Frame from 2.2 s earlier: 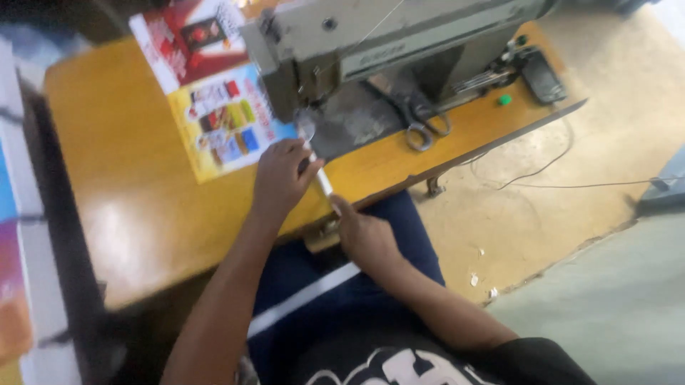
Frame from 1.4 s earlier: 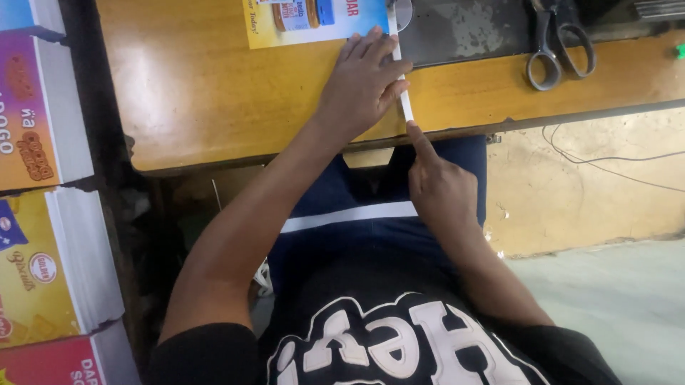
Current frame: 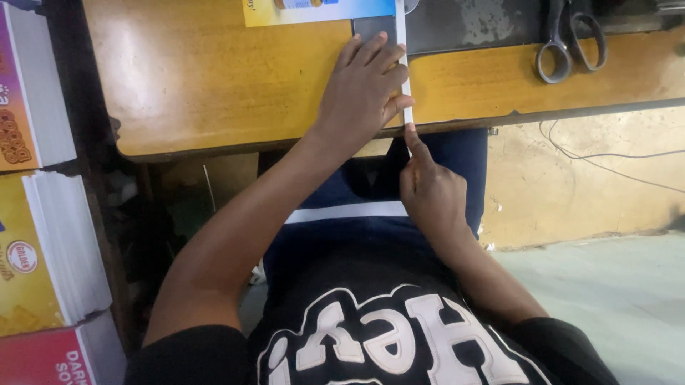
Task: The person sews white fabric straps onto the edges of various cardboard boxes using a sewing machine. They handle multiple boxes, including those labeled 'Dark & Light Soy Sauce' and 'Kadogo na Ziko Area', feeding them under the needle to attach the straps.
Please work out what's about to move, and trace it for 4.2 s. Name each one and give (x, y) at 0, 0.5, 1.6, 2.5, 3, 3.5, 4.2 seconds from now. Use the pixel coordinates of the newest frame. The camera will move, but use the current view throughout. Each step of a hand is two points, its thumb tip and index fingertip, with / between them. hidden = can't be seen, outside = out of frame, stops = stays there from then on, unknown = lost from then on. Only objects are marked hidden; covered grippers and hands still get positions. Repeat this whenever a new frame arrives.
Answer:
white fabric strap: (408, 112) (407, 94) (399, 73) (407, 98) (412, 102) (409, 107) (405, 93)
purple Kadogo Ziko Area card: hidden hidden outside (323, 89) (332, 88) (330, 86) (326, 85)
blue and yellow Zesta jars card: (319, 11) outside outside stops
left hand: (409, 97)/(404, 72) (411, 76)/(402, 53) (53, 125)/(29, 125) (395, 128)/(393, 119) (410, 124)/(396, 109) (406, 101)/(402, 67) (407, 107)/(403, 67)
right hand: (414, 164)/(412, 127) (413, 144)/(412, 107) (407, 153)/(409, 119) (414, 153)/(415, 118) (423, 146)/(414, 118) (414, 151)/(412, 117) (409, 159)/(409, 125)

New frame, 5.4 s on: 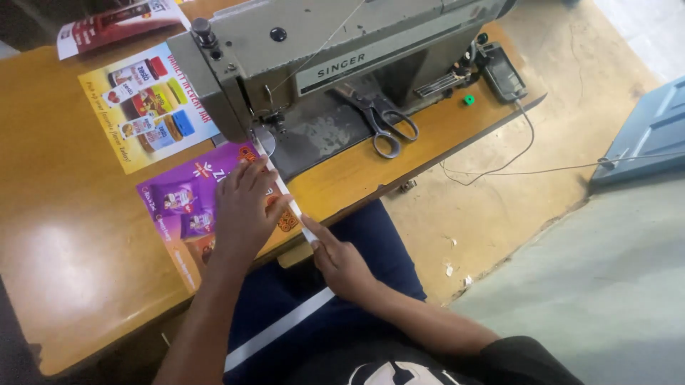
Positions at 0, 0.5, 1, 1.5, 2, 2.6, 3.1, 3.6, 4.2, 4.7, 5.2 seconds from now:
white fabric strap: (293, 207) (290, 208) (283, 197) (279, 192) (277, 190) (272, 183) (263, 175) (281, 195) (293, 213) (285, 206) (279, 211)
purple Kadogo Ziko Area card: (214, 212) (205, 214) (196, 195) (190, 188) (186, 181) (178, 174) (165, 175) (173, 185) (174, 192) stops
blue and yellow Zesta jars card: (150, 105) (168, 148) hidden hidden hidden hidden hidden hidden hidden hidden hidden
left hand: (294, 197)/(275, 173) (305, 220)/(285, 195) (288, 205)/(274, 186) (264, 204)/(279, 196) (253, 194)/(270, 188) (248, 172)/(257, 167) (237, 163)/(246, 162) (266, 184)/(268, 174) (289, 194)/(274, 184) (224, 297)/(212, 270) outside
right hand: (314, 245)/(301, 217) (321, 257)/(301, 229) (311, 240)/(294, 211) (298, 222)/(287, 198) (293, 211)/(277, 187) (284, 193)/(269, 173) (274, 182)/(260, 164) (294, 210)/(281, 192) (321, 254)/(303, 226) (324, 251)/(305, 230) (318, 257)/(302, 232)

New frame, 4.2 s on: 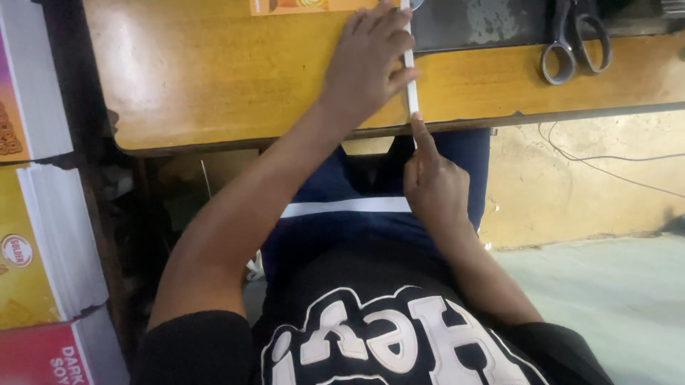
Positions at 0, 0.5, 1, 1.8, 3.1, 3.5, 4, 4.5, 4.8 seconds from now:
white fabric strap: (413, 98) (410, 84) (405, 87) (413, 105) (415, 119) (413, 117) (413, 105) (412, 81) (417, 89)
yellow Golden Biscuits card: (21, 248) (21, 248) outside (315, 94) (337, 107) (336, 104) (337, 94) (333, 63) (335, 53)
left hand: (417, 73)/(408, 51) (308, 155)/(309, 120) (63, 279)/(7, 266) (381, 113)/(380, 103) (399, 93)/(422, 47) (415, 98)/(411, 73) (411, 91)/(410, 62) (409, 62)/(410, 32) (415, 52)/(412, 30)
right hand: (419, 158)/(418, 118) (425, 156)/(417, 124) (419, 160)/(414, 124) (417, 164)/(414, 127) (415, 161)/(419, 129) (412, 163)/(416, 133) (417, 152)/(419, 121) (417, 125)/(417, 94) (420, 124)/(421, 95)

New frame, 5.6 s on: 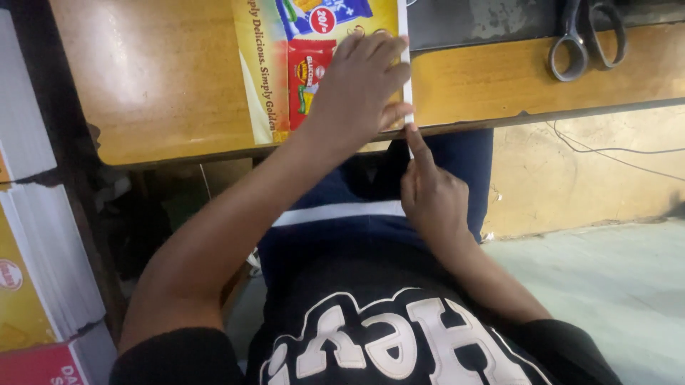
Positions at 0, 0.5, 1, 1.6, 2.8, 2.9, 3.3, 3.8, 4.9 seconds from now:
white fabric strap: (409, 102) (409, 94) (408, 80) (405, 36) (353, 54) (355, 61) (356, 63) (379, 79) (404, 76)
yellow Golden Biscuits card: (321, 62) (320, 50) (314, 22) outside outside stops
left hand: (412, 106)/(406, 70) (414, 103)/(405, 66) (404, 85)/(403, 65) (378, 45)/(400, 33) (352, 31)/(350, 20) (360, 29)/(349, 16) (363, 33)/(350, 10) (386, 53)/(377, 27) (411, 90)/(404, 56)
right hand: (415, 168)/(414, 129) (415, 158)/(411, 120) (419, 131)/(411, 93) (413, 79)/(407, 42) (354, 111)/(358, 77) (356, 122)/(362, 83) (361, 115)/(362, 78) (384, 144)/(385, 102) (413, 154)/(410, 115)

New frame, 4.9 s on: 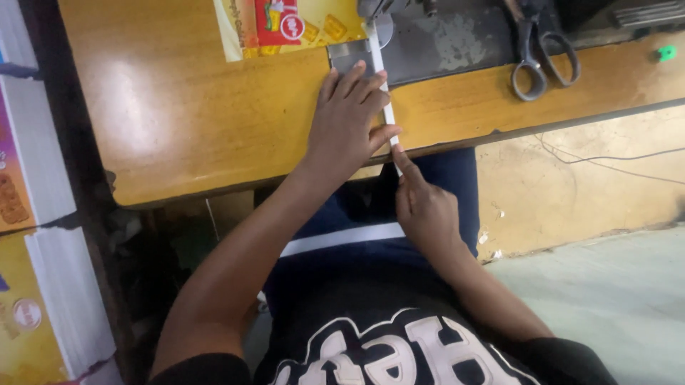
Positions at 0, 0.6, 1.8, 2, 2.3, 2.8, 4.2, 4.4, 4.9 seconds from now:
white fabric strap: (390, 115) (392, 110) (393, 154) (391, 138) (384, 126) (391, 131) (395, 146) (393, 144) (392, 139)
red Dark & Light Soy Sauce card: hidden outside outside outside (175, 204) (293, 131) (316, 129) stops
left hand: (397, 127)/(387, 99) (391, 121)/(392, 86) outside outside (256, 140)/(236, 104) (365, 183)/(364, 119) (379, 136)/(370, 114) (380, 120)/(373, 105) (388, 114)/(386, 94)
right hand: (406, 184)/(399, 149) (409, 174)/(406, 138) (405, 185)/(398, 150) (404, 182)/(401, 148) (396, 184)/(398, 148) (402, 174)/(401, 136) (394, 181)/(400, 146) (393, 183)/(399, 149) (398, 183)/(396, 153)

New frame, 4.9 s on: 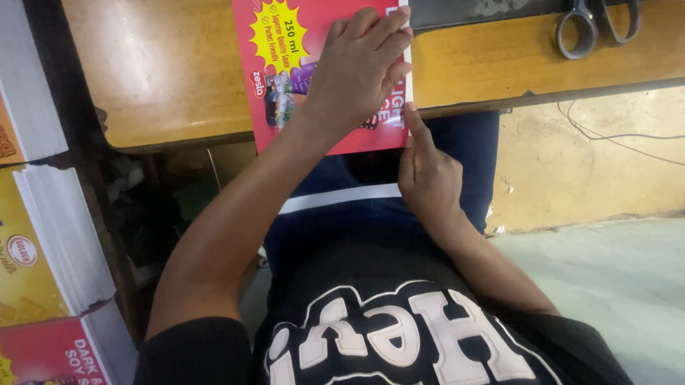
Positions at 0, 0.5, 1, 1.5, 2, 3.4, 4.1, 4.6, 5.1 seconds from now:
white fabric strap: (409, 92) (408, 83) (409, 76) (409, 85) (409, 80) (403, 21) (407, 34) (407, 86) (407, 80)
red Dark & Light Soy Sauce card: (323, 73) (322, 71) (321, 45) (321, 46) (323, 49) outside outside (252, 0) hidden
left hand: (407, 62)/(407, 36) (411, 92)/(404, 44) (411, 55)/(402, 11) (413, 49)/(402, 8) (408, 93)/(403, 57) (377, 3)/outside (392, 10)/outside (412, 22)/(404, 9) (415, 37)/(402, 13)
right hand: (410, 144)/(412, 109) (414, 141)/(413, 106) (412, 118)/(415, 81) (415, 137)/(417, 99) (421, 148)/(410, 104) (412, 39)/outside (413, 46)/(404, 14) (417, 129)/(414, 93) (415, 145)/(412, 104)

